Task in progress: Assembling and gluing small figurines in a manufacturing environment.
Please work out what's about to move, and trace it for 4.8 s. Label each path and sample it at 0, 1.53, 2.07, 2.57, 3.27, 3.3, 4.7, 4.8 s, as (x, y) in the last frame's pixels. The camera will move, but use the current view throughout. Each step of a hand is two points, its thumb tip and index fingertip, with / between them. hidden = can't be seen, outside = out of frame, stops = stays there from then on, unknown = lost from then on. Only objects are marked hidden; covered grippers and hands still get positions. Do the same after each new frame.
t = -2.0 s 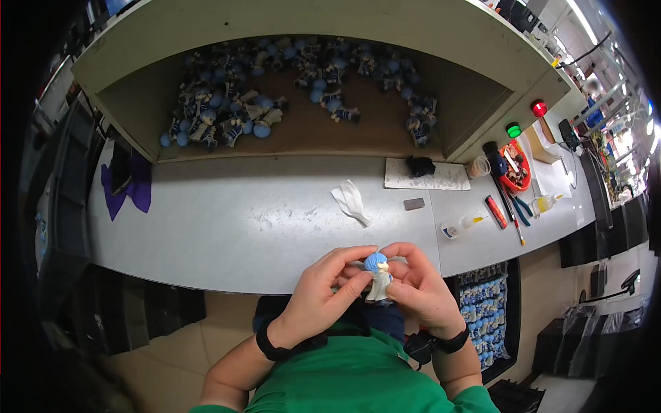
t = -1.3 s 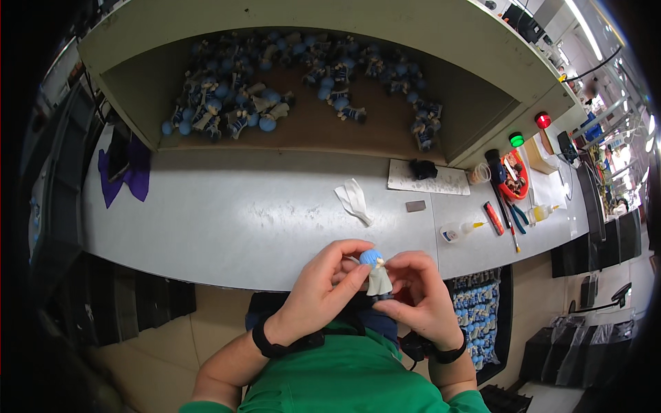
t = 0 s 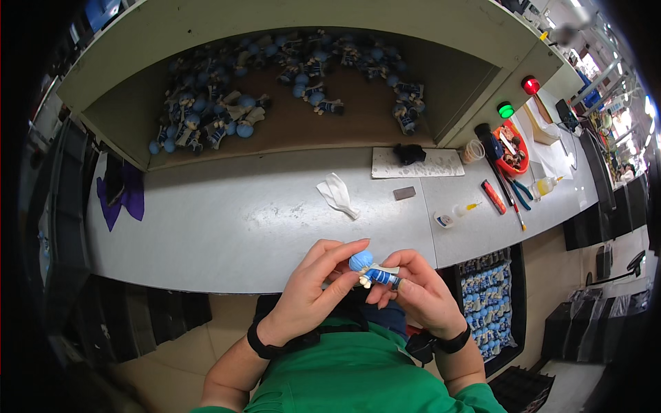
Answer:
blue-haired figurine with gray cape: (373, 271) (358, 296) (357, 283) (335, 266) (339, 279) (339, 278) (342, 270) (344, 268)
white glue bottle with yellow nozzle: (450, 216) (450, 216) (450, 216) (456, 213) (409, 293) (408, 292) (425, 283) (455, 258)
left hand: (352, 274)/(364, 246) (351, 283)/(372, 267) (331, 262)/(371, 257) (298, 248)/(349, 242) (334, 309)/(348, 249) (336, 310)/(348, 249) (337, 283)/(353, 250) (325, 264)/(355, 252)
right hand: (401, 284)/(383, 265) (365, 315)/(387, 278) (397, 296)/(436, 259) (444, 226)/(457, 205) (392, 314)/(412, 287) (391, 314)/(411, 288) (407, 300)/(425, 281) (443, 267)/(448, 255)

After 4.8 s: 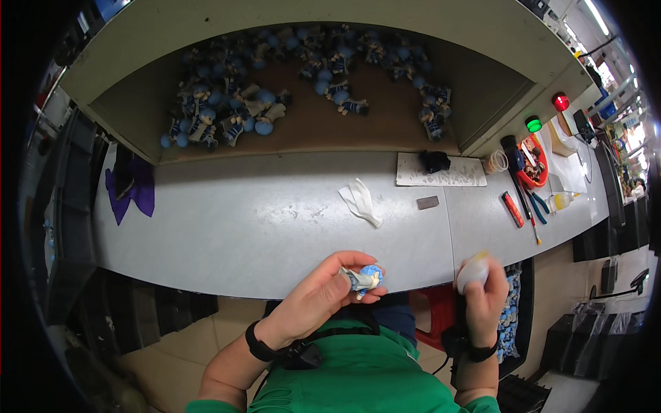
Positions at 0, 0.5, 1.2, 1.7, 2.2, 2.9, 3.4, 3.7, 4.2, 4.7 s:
blue-haired figurine with gray cape: (362, 279) (361, 275) (382, 274) (385, 275) (389, 273) (391, 273) (391, 274) (391, 274) (396, 274) (516, 292)
white glue bottle with yellow nozzle: (473, 273) (473, 225) stops
left hand: (346, 276)/(373, 260) (327, 237)/(376, 255) (375, 298)/(377, 241) (380, 295)/(380, 242) (383, 296)/(382, 244) (386, 295)/(384, 243) (388, 295)/(385, 241) (389, 295)/(385, 241) (391, 298)/(389, 245) (354, 265)/(351, 221)
right hand: (460, 280)/(465, 267) (454, 281)/(499, 252) (378, 300)/(399, 282) (380, 302)/(400, 283) (381, 304)/(401, 283) (382, 304)/(401, 283) (383, 305)/(404, 282) (383, 305)/(403, 284) (388, 304)/(409, 283) (516, 307)/(523, 292)

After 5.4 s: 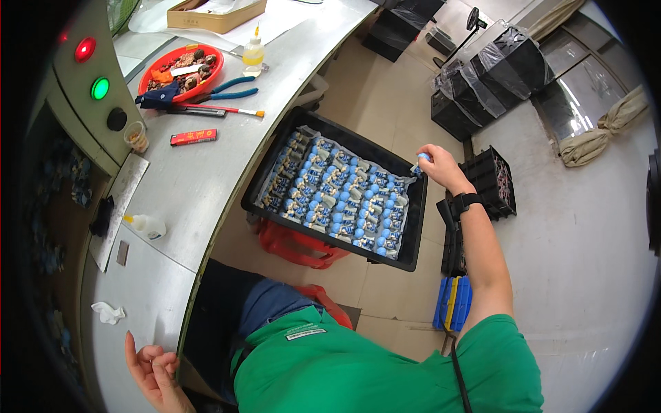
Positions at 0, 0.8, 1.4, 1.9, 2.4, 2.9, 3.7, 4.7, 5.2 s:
blue-haired figurine with gray cape: (420, 164) (390, 172) (377, 175) (377, 170) (349, 133) (204, 175) (165, 187) stops
pile of blue-haired figurines: (54, 258) (54, 258) (54, 258) (54, 258) (54, 258) (54, 258) (54, 258) (44, 263) (54, 215)
left hand: (157, 363)/(130, 333) (146, 352)/(128, 333) (143, 350)/(130, 338) (147, 356)/(131, 340) (153, 362)/(131, 342) outside/(140, 399) (142, 399)/(129, 396) outside outside
right hand: (420, 161)/(420, 156) (382, 175)/(387, 169) (375, 181)/(378, 171) (374, 178)/(378, 169) (335, 138)/(337, 132) (208, 186)/(191, 164) (222, 357)/(199, 356) (61, 328)/(60, 324) (41, 207)/(36, 198)

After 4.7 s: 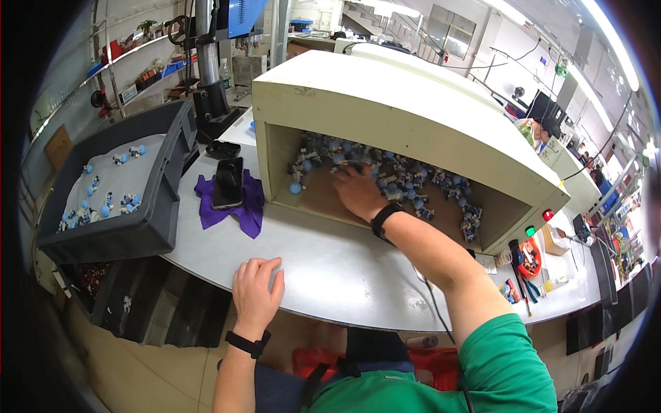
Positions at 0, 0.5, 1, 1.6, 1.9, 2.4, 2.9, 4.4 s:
large gray bin with white liner: (119, 186) (119, 186) (119, 186) (119, 186) (119, 186) (119, 186) (119, 186) (103, 200)
pile of blue-haired figurines: (380, 172) (404, 177) (385, 169) (401, 172) (414, 175) (417, 177) (402, 184) (402, 184)
left hand: (280, 274)/(278, 263) (281, 275)/(279, 264) (280, 276)/(281, 267) (280, 276)/(279, 265) (287, 272)/(286, 261) (282, 272)/(280, 259) (321, 308)/(306, 249) (37, 216)/(33, 196)
right hand: (342, 188)/(338, 184) (422, 170)/(423, 160) (336, 167)/(337, 154) (395, 163)/(401, 156) (443, 161)/(450, 145) (436, 195)/(449, 176) (251, 133)/(234, 129) (156, 121)/(169, 110)

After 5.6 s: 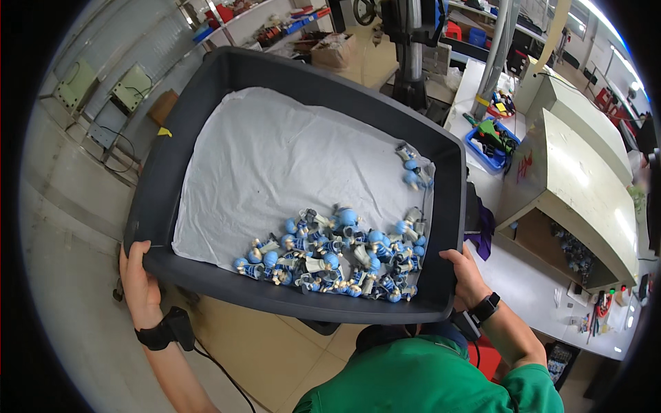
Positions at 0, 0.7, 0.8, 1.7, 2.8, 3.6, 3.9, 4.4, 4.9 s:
large gray bin with white liner: (299, 186) (339, 229) stops
small bunch of blue-haired figurines: hidden hidden hidden (307, 262) (304, 270) (331, 256) (506, 287) (551, 236) hidden
left hand: (141, 241)/(141, 226) (203, 252)/(195, 245) (201, 241)/(184, 225) (301, 279)/(287, 261) (297, 281)/(284, 260) (283, 286)/(278, 270) (273, 280)/(271, 272) (276, 279)/(272, 269) (370, 235)/(368, 227)
right hand: (444, 253)/(443, 238) (435, 220)/(434, 182) (380, 244)/(368, 210) (320, 277)/(319, 256) (320, 292)/(322, 277) (344, 276)/(326, 253) (510, 295)/(505, 271) (561, 247)/(555, 246) (405, 226)/(409, 208)

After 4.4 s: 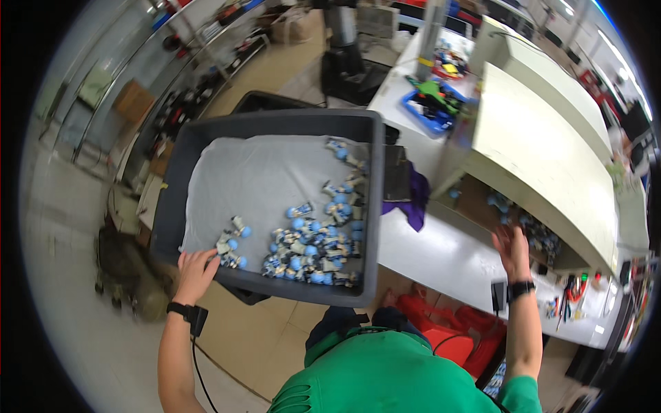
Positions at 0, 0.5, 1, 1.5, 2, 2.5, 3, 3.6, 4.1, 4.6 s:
large bunch of blue-haired figurines: hidden (306, 243) (306, 245) (302, 253) (301, 257) (300, 259) (297, 260) (293, 266) (288, 266) (283, 266)
left hand: (214, 261)/(212, 253) (289, 215)/(293, 205) (291, 246)/(305, 231) (284, 263)/(298, 239) (279, 268)/(301, 246) (270, 277)/(294, 252) (270, 278)/(298, 257) (267, 279)/(291, 263) (268, 278)/(288, 264) (265, 273)/(282, 263)
right hand: (514, 221)/(509, 219) (324, 203)/(330, 184) (316, 245)/(329, 222) (307, 273)/(321, 239) (310, 284)/(322, 247) (306, 286)/(325, 253) (299, 280)/(321, 256) (283, 275)/(305, 269) (268, 266)/(294, 260) (269, 268)/(279, 271)

